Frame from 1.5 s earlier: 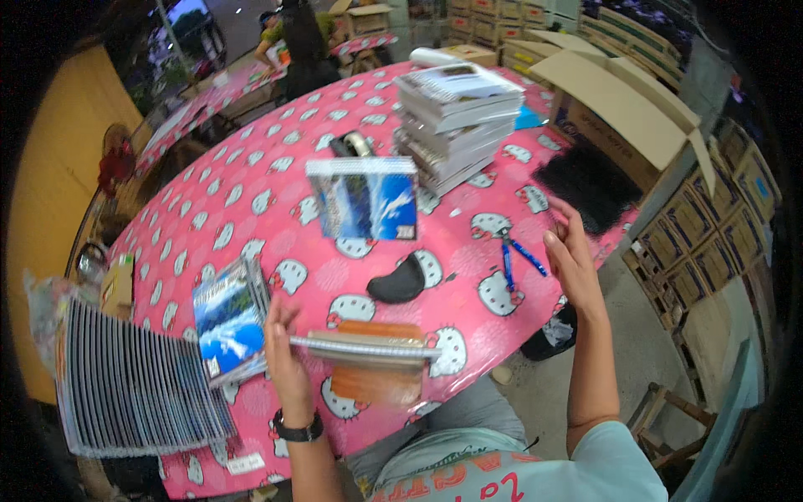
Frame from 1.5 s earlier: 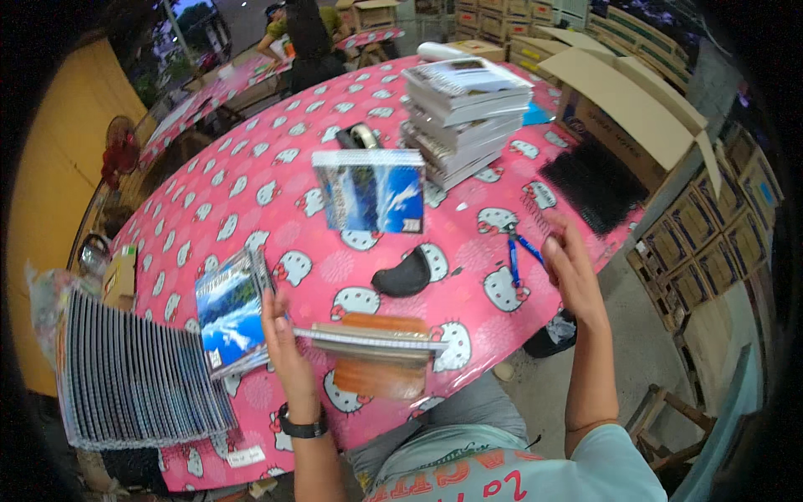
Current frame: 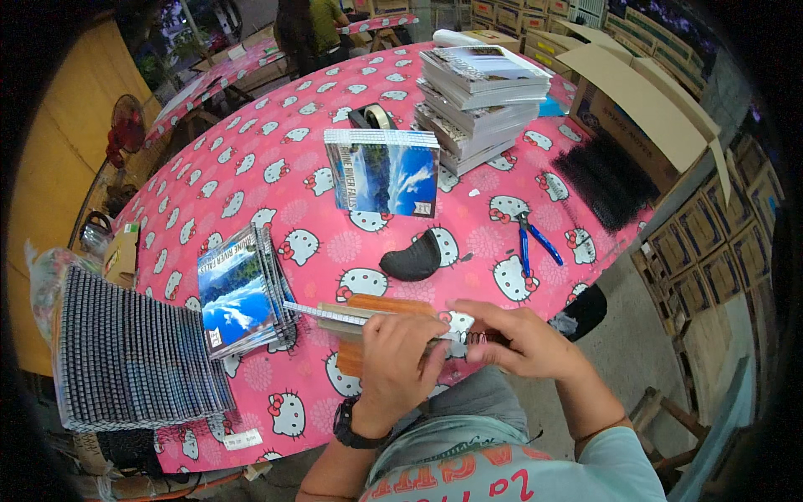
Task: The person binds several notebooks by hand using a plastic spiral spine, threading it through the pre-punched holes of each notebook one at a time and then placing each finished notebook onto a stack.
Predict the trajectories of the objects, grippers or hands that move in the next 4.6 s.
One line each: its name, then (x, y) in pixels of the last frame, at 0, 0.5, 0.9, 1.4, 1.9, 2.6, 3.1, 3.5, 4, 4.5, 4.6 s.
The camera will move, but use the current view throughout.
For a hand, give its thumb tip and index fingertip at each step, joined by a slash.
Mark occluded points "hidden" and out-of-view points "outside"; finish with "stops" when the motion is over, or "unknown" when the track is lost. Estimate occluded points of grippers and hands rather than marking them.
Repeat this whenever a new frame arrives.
waterfall cover notebook: (361, 324) (360, 324) (355, 322) (357, 316) (352, 315) (345, 322) (376, 325) (377, 323) (392, 316) (401, 307) (401, 307)
black rubber pad: (413, 259) (415, 256) (410, 261) (455, 281) (484, 312) (472, 294) (483, 318) (433, 270) (406, 286) (375, 294) (351, 291)
black plastic spiral coil: (483, 338) (501, 351) (496, 356) (498, 344) (515, 353) (492, 336) (514, 343) (477, 331) (453, 325) (438, 315) (436, 314)
left hand: (447, 346)/(447, 329) (456, 355)/(458, 335) (452, 349)/(450, 333) (450, 341)/(446, 319) (446, 342)/(445, 324) (440, 347)/(438, 326) (424, 341)/(401, 296) (396, 333)/(354, 275) (342, 311)/(293, 276) (321, 304)/(309, 282) (319, 302)/(309, 282)
right hand: (483, 349)/(455, 311) (426, 271)/(436, 239) (411, 290)/(417, 248) (454, 311)/(459, 273) (511, 324)/(476, 299) (524, 290)/(461, 290) (493, 314)/(455, 306) (448, 288)/(443, 276) (419, 285)/(406, 279) (393, 285)/(378, 286) (385, 286)/(376, 285)

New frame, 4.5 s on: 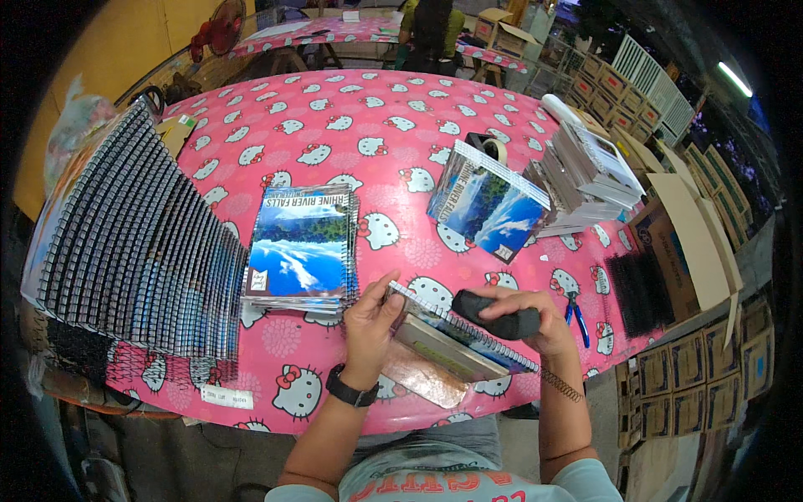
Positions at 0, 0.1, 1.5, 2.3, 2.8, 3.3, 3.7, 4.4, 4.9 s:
waterfall cover notebook: (462, 330) (461, 330) (493, 355) (282, 234) (297, 236) stops
waterfall cover notebook: (492, 205) (492, 205) (492, 205) (491, 204) (485, 200) (503, 315) (469, 333) (436, 330) (472, 330)
black rubber pad: (494, 314) (467, 302) (483, 313) stops
black plastic spiral coil: (502, 350) (501, 349) (500, 338) (333, 232) (348, 239) stops
black plastic spiral coil: hidden hidden hidden hidden hidden hidden hidden (609, 293) (601, 309)
left hand: (401, 297)/(394, 271) (399, 295)/(393, 270) (510, 348)/(510, 332) (246, 281)/(228, 266) (258, 282)/(237, 264) (426, 293)/(416, 256) (422, 301)/(418, 283) (378, 278)/(379, 258) (520, 379)/(514, 313)
right hand: (511, 312)/(476, 306) (499, 310)/(472, 304) (520, 355)/(536, 341) (530, 208)/(535, 195) (515, 193)/(519, 182) (575, 330)/(596, 297) (517, 372)/(521, 363) (604, 302)/(607, 296) (597, 333)/(603, 305)

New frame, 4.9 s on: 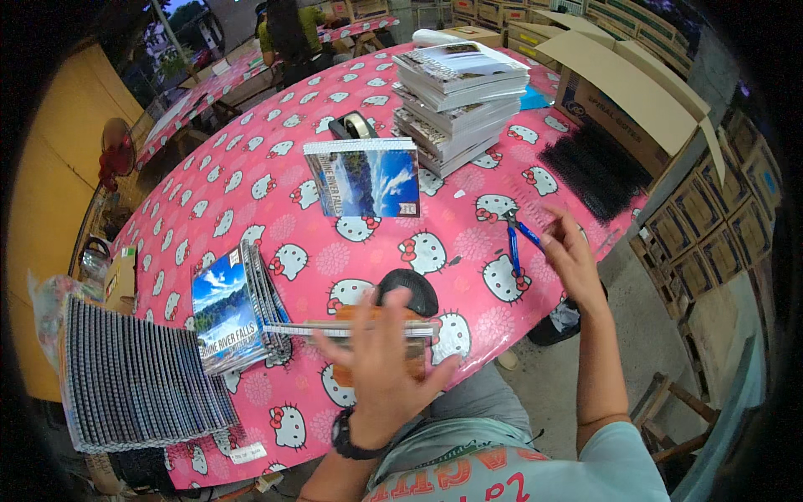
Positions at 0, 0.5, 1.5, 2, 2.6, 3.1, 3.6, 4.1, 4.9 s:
waterfall cover notebook: (349, 330) (340, 329) (327, 331) (326, 324) (322, 324) (326, 328) (360, 327) (359, 320) (358, 319)
black rubber pad: (409, 290) (409, 290) (409, 290) (427, 275) (458, 281) (447, 287) (450, 286) (438, 312) (395, 312)
black plastic spiral coil: (540, 220) (468, 317) (450, 335) (473, 343) (476, 335) (481, 345) (502, 335) (491, 348) (435, 341)
left hand: (443, 350)/(383, 295) (429, 326)/(422, 299) (427, 350)/(427, 330) (441, 340)/(439, 320) (438, 334)/(430, 318) (423, 341)/(415, 318) (405, 338)/(392, 308) (392, 333)/(367, 298) (316, 311)/(290, 285)
right hand: (548, 248)/(540, 213) (479, 330)/(462, 306) (449, 335)/(432, 316) (432, 273)/(428, 256) (466, 316)/(460, 274) (451, 316)/(442, 276) (459, 300)/(436, 287) (445, 316)/(424, 297) (409, 310)/(396, 299)

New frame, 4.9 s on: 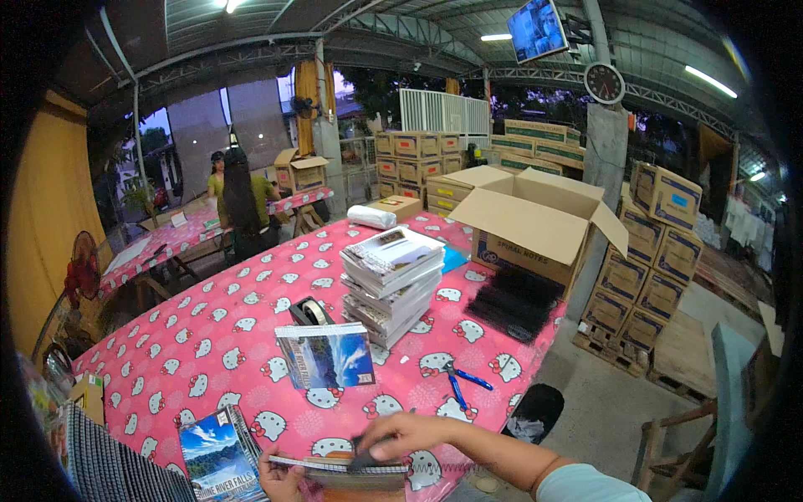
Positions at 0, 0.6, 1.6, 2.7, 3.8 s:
waterfall cover notebook: (339, 468) (340, 467) (351, 466) (362, 470) (152, 408)
black rubber pad: (370, 454) (332, 446) (366, 425) stops
black plastic spiral coil: (408, 468) (377, 465) (359, 461) (367, 463) (111, 378)
left hand: (302, 464)/(275, 444) (287, 462)/(269, 445) (312, 464)/(305, 453) (371, 472)/(353, 459) (108, 464)/(109, 454)
right hand: (382, 449)/(368, 446) (338, 447)/(334, 447) (380, 470)/(358, 441) (370, 475)/(375, 460) (458, 405)/(451, 377)

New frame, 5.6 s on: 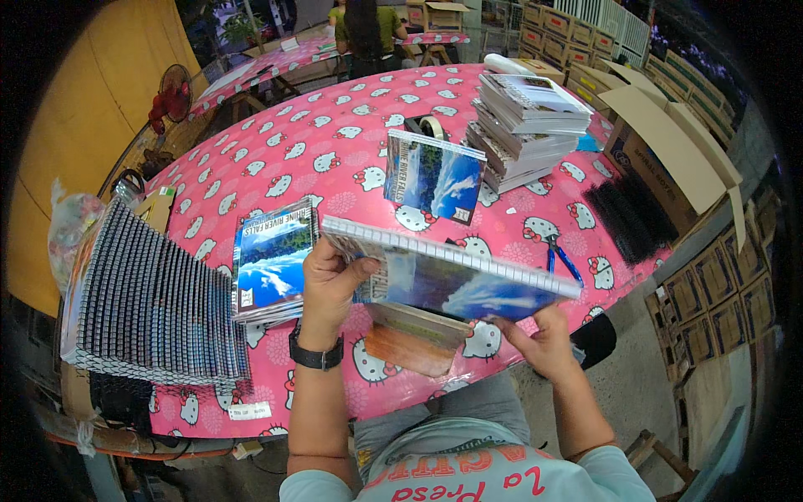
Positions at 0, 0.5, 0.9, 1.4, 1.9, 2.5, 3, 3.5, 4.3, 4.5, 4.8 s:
waterfall cover notebook: (449, 274) (421, 305) (422, 309) (411, 314) (412, 307) (405, 303) (403, 298) (398, 300) (387, 301) stops
black rubber pad: (457, 245) (457, 245) (457, 245) (457, 245) (457, 245) (457, 245) (457, 245) (457, 245) (447, 269) (447, 271) (504, 284)
black plastic spiral coil: hidden hidden hidden (591, 216) (591, 216) (518, 321) (506, 324) (502, 329) (522, 337) stops
left hand: (377, 264)/(364, 235) (360, 281)/(354, 255) (345, 271)/(349, 262) (345, 284)/(349, 289) (346, 275)/(321, 248) (488, 324)/(472, 312) (470, 328)/(476, 316) (468, 336)/(475, 323) (484, 334)/(491, 319) (491, 330)/(490, 318) (494, 325)/(491, 311)
right hand: (503, 323)/(502, 307) (489, 350)/(487, 329) (468, 313)/(461, 293) (591, 238)/(601, 231) (607, 221)/(608, 211) (524, 321)/(508, 308) (508, 328)/(499, 313) (503, 336)/(492, 321) (457, 288)/(459, 244) (449, 292)/(453, 254) (517, 296)/(495, 277)

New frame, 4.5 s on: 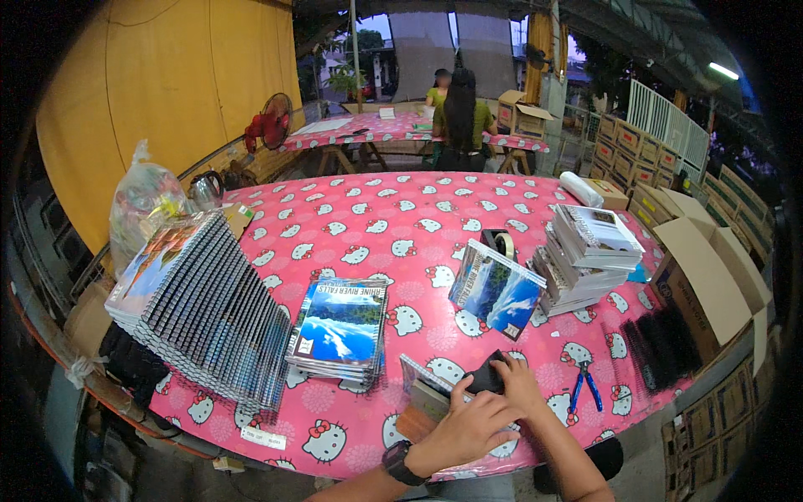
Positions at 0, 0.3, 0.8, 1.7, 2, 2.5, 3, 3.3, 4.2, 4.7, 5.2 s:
waterfall cover notebook: (430, 385) (434, 385) (430, 387) (445, 391) (450, 391) (460, 396) (453, 387) (457, 390) (491, 407) (483, 414) (479, 420)
black rubber pad: (487, 375) (534, 397) (549, 413) (522, 398) (522, 390) (503, 380) (480, 368) (475, 368) (507, 378) stops
black plastic spiral coil: (533, 438) (535, 440) (536, 447) (521, 425) (518, 419) (493, 407) (484, 398) (481, 399) (500, 401) stops
left hand: (514, 432)/(515, 422) (518, 428)/(518, 416) (512, 428)/(514, 417) (489, 413)/(493, 371) (482, 410)/(488, 367) (447, 387)/(447, 346) (408, 361)/(406, 338) (406, 364)/(404, 339) (455, 377)/(461, 358) (489, 404)/(492, 392) (492, 408)/(492, 397)
right hand: (483, 394)/(495, 361) (542, 408)/(527, 389) (583, 413)/(538, 404) (544, 405)/(534, 400) (541, 406)/(523, 393) (529, 392)/(508, 378) (502, 382)/(485, 371) (483, 375)/(471, 367) (533, 404)/(541, 377) (496, 410)/(508, 395) (498, 410)/(509, 400)

